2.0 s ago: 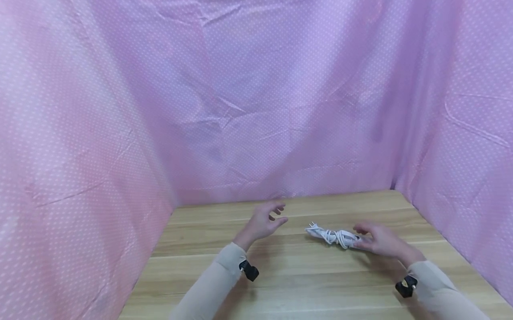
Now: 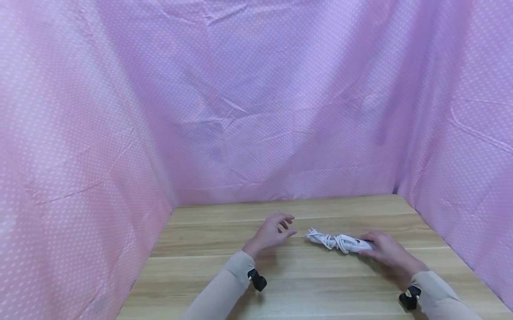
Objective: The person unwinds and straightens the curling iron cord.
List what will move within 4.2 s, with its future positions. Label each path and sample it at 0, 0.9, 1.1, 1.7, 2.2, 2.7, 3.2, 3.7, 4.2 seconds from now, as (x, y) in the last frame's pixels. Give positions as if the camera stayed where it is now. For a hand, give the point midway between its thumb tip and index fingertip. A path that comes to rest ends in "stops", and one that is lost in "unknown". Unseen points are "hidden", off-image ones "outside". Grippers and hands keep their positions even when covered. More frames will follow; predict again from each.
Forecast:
white curling iron with cord: (349, 244) (332, 235) (328, 233) (313, 219) (302, 209) (300, 210) (300, 213) (301, 215) (301, 217)
left hand: (295, 227) (296, 228) (292, 225) (274, 215) (264, 204) (262, 205) (260, 206) (260, 211) (259, 213)
right hand: (360, 250) (348, 240) (344, 237) (330, 223) (320, 213) (318, 215) (317, 217) (318, 218) (318, 221)

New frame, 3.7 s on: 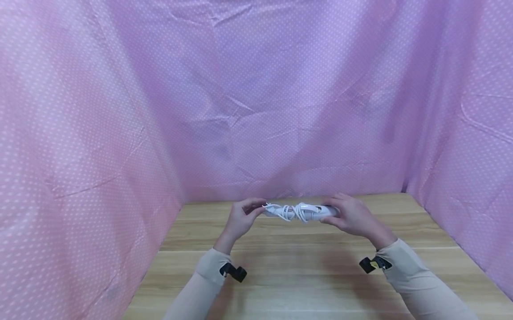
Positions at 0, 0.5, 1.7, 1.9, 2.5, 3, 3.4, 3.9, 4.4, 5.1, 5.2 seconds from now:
white curling iron with cord: (304, 212) (304, 214) (305, 216) (305, 218) (306, 223) (306, 228) (307, 229) (307, 230) (307, 231) (315, 218) (316, 215)
left hand: (263, 208) (262, 210) (267, 210) (271, 207) (284, 210) (293, 214) (297, 220) (298, 224) (295, 220) (277, 210) (272, 210)
right hand: (320, 215) (320, 218) (321, 219) (321, 220) (323, 224) (324, 227) (325, 228) (326, 229) (326, 230) (332, 221) (333, 219)

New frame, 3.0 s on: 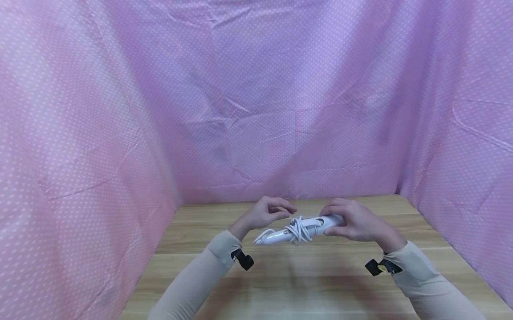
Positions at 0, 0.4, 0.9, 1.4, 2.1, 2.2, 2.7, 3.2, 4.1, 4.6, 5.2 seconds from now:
white curling iron with cord: (304, 229) (304, 230) (305, 231) (305, 232) (312, 219) (314, 216) (317, 210) (317, 209) (314, 229) (318, 226) (320, 214)
left hand: (291, 215) (294, 221) (295, 225) (293, 221) (275, 211) (271, 212) (261, 224) (260, 231) (261, 212) (255, 206) (254, 215)
right hand: (322, 228) (322, 229) (324, 230) (324, 231) (329, 222) (330, 220) (335, 213) (335, 213) (334, 229) (336, 228) (340, 218)

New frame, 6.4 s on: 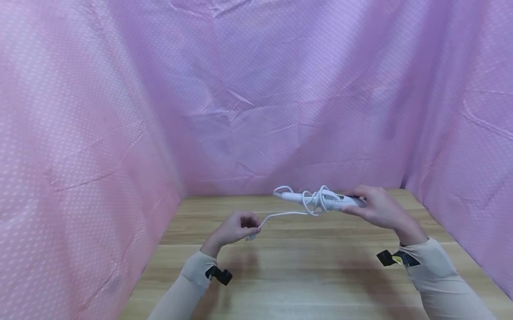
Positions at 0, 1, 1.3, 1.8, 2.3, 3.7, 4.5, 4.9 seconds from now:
white curling iron with cord: (324, 201) (319, 210) (317, 213) (315, 214) (313, 217) (316, 217) (320, 218) (326, 204)
left hand: (258, 232) (260, 228) (268, 216) (287, 203) (304, 208) (294, 211) (274, 195) (265, 200)
right hand: (343, 205) (336, 212) (334, 214) (333, 215) (331, 216) (332, 217) (337, 218) (345, 208)

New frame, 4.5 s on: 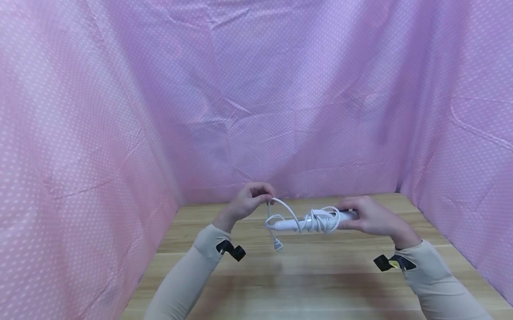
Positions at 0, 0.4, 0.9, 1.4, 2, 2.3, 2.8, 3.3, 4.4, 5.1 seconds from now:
white curling iron with cord: (317, 221) (323, 207) (324, 197) (322, 203) (317, 226) (317, 232) (324, 216) (329, 200) (329, 220) (334, 202)
left hand: (272, 200) (263, 205) (264, 225) (270, 233) (261, 209) (252, 196) (236, 195) (245, 227) (237, 204) (235, 212)
right hand: (334, 221) (341, 211) (343, 203) (341, 206) (337, 227) (336, 232) (342, 221) (348, 207) (350, 221) (352, 207)

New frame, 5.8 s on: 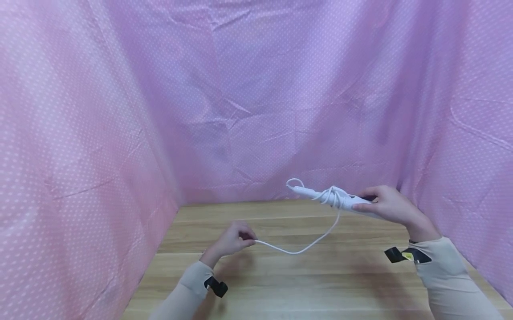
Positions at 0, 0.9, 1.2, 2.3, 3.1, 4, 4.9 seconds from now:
white curling iron with cord: (334, 199) (334, 211) (334, 212) (327, 217) (323, 221) (318, 224) (318, 202)
left hand: (254, 244) (241, 244) (244, 242) (309, 204) (317, 209) (300, 207) (264, 215)
right hand: (354, 204) (355, 213) (354, 214) (347, 217) (343, 221) (337, 225) (334, 208)

